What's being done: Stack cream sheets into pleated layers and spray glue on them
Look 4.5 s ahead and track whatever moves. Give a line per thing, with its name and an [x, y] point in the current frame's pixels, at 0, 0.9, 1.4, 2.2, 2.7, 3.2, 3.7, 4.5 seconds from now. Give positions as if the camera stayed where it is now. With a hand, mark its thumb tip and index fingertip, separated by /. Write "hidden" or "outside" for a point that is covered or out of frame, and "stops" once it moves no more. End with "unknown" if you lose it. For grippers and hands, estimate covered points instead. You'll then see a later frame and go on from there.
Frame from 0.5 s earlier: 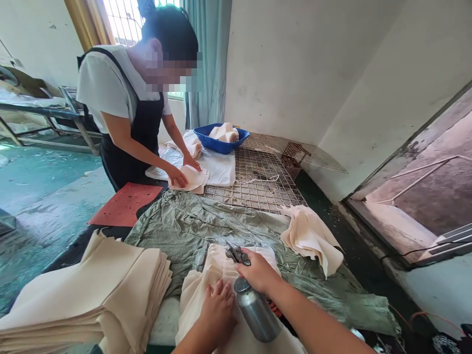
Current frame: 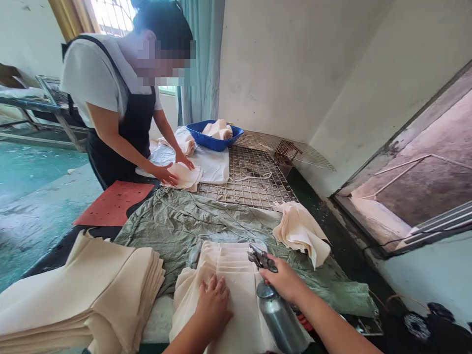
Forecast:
metal glue spray gun: [276, 306] [247, 312] [292, 323] [286, 320] [251, 312] [241, 307] [292, 320] [270, 296]
left hand: [231, 316]/[229, 289] [230, 309]/[231, 285] [245, 319]/[240, 296] [253, 332]/[244, 304] [246, 343]/[236, 311] [244, 348]/[235, 314] [240, 342]/[235, 311] [241, 339]/[235, 308]
right hand: [260, 270]/[255, 258] [230, 286]/[220, 270] [272, 287]/[262, 270] [268, 290]/[257, 272] [234, 288]/[223, 275] [227, 283]/[217, 271] [275, 284]/[269, 278] [259, 269]/[250, 258]

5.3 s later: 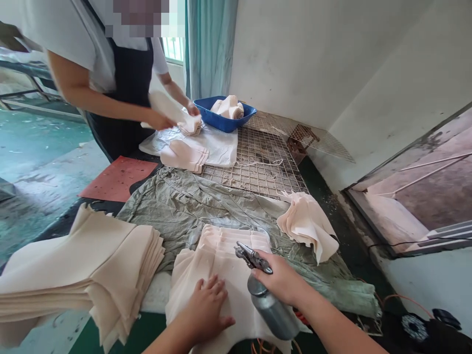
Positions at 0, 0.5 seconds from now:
metal glue spray gun: [266, 297] [249, 275]
right hand: [253, 271]/[241, 254] [235, 248]/[228, 238]

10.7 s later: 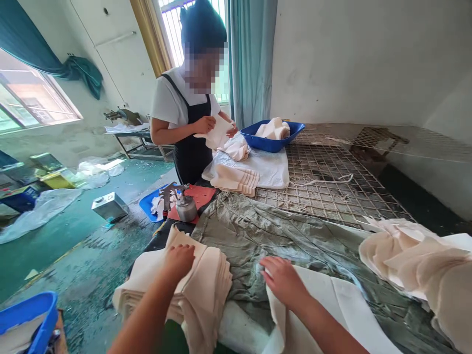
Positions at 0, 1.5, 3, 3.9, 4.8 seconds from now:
cream fabric sheet: [328, 315] hidden [309, 267] stops
cream fabric sheet: [173, 275] [286, 315] [304, 312] [325, 317] [325, 317]
cream fabric sheet: hidden [169, 259] [169, 259] hidden [179, 281]
left hand: [195, 256]/[198, 255] [220, 238]/[221, 233] [292, 342]/[285, 280] unknown
right hand: [265, 272]/[257, 264] [456, 330]/[443, 307] [329, 346]/[336, 295] [257, 279]/[252, 264] [207, 276]/[212, 286]

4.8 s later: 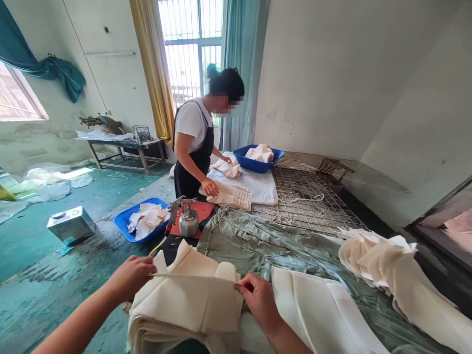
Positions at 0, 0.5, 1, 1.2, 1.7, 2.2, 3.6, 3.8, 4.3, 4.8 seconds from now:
cream fabric sheet: [192, 298] [277, 303] [301, 315] [303, 315] [304, 326] [320, 336] [303, 308] [308, 308] [305, 309] [310, 309]
left hand: [153, 274]/[156, 280] [238, 268]/[232, 261] [290, 265]/[291, 268] [310, 273]/[306, 276] [319, 273]/[309, 274] [300, 272]/[292, 275] [284, 276]/[280, 275] [284, 278]/[288, 263] [280, 271]/[279, 265] [294, 277]/[293, 276]
right hand: [237, 280]/[240, 290] [453, 316]/[440, 320] [369, 306]/[359, 300] [361, 323]/[337, 290] [345, 300]/[334, 299] [394, 321]/[371, 305] [346, 289]/[341, 282] [348, 290]/[339, 274] [347, 282]/[341, 280] [344, 283]/[338, 283]

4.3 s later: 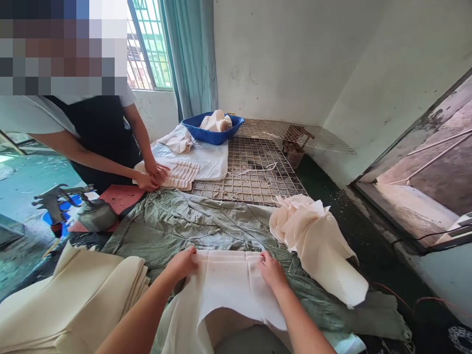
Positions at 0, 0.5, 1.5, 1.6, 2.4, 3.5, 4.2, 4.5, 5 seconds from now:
cream fabric sheet: [225, 290] [229, 289] [218, 319] [218, 323] [222, 322] [229, 302] [229, 298] [228, 299] [226, 304]
left hand: [193, 265]/[196, 257] [206, 268]/[210, 265] outside/[162, 313] outside/[145, 330] [163, 352]/outside [206, 297]/[214, 271] [206, 295]/[216, 271] unknown
right hand: [261, 261]/[258, 258] [257, 263]/[254, 262] [214, 289]/[216, 272] [199, 283]/[197, 273] [196, 269]/[194, 268] [259, 262]/[257, 258] [262, 264]/[260, 258] [258, 268]/[253, 264] [237, 290]/[253, 266]

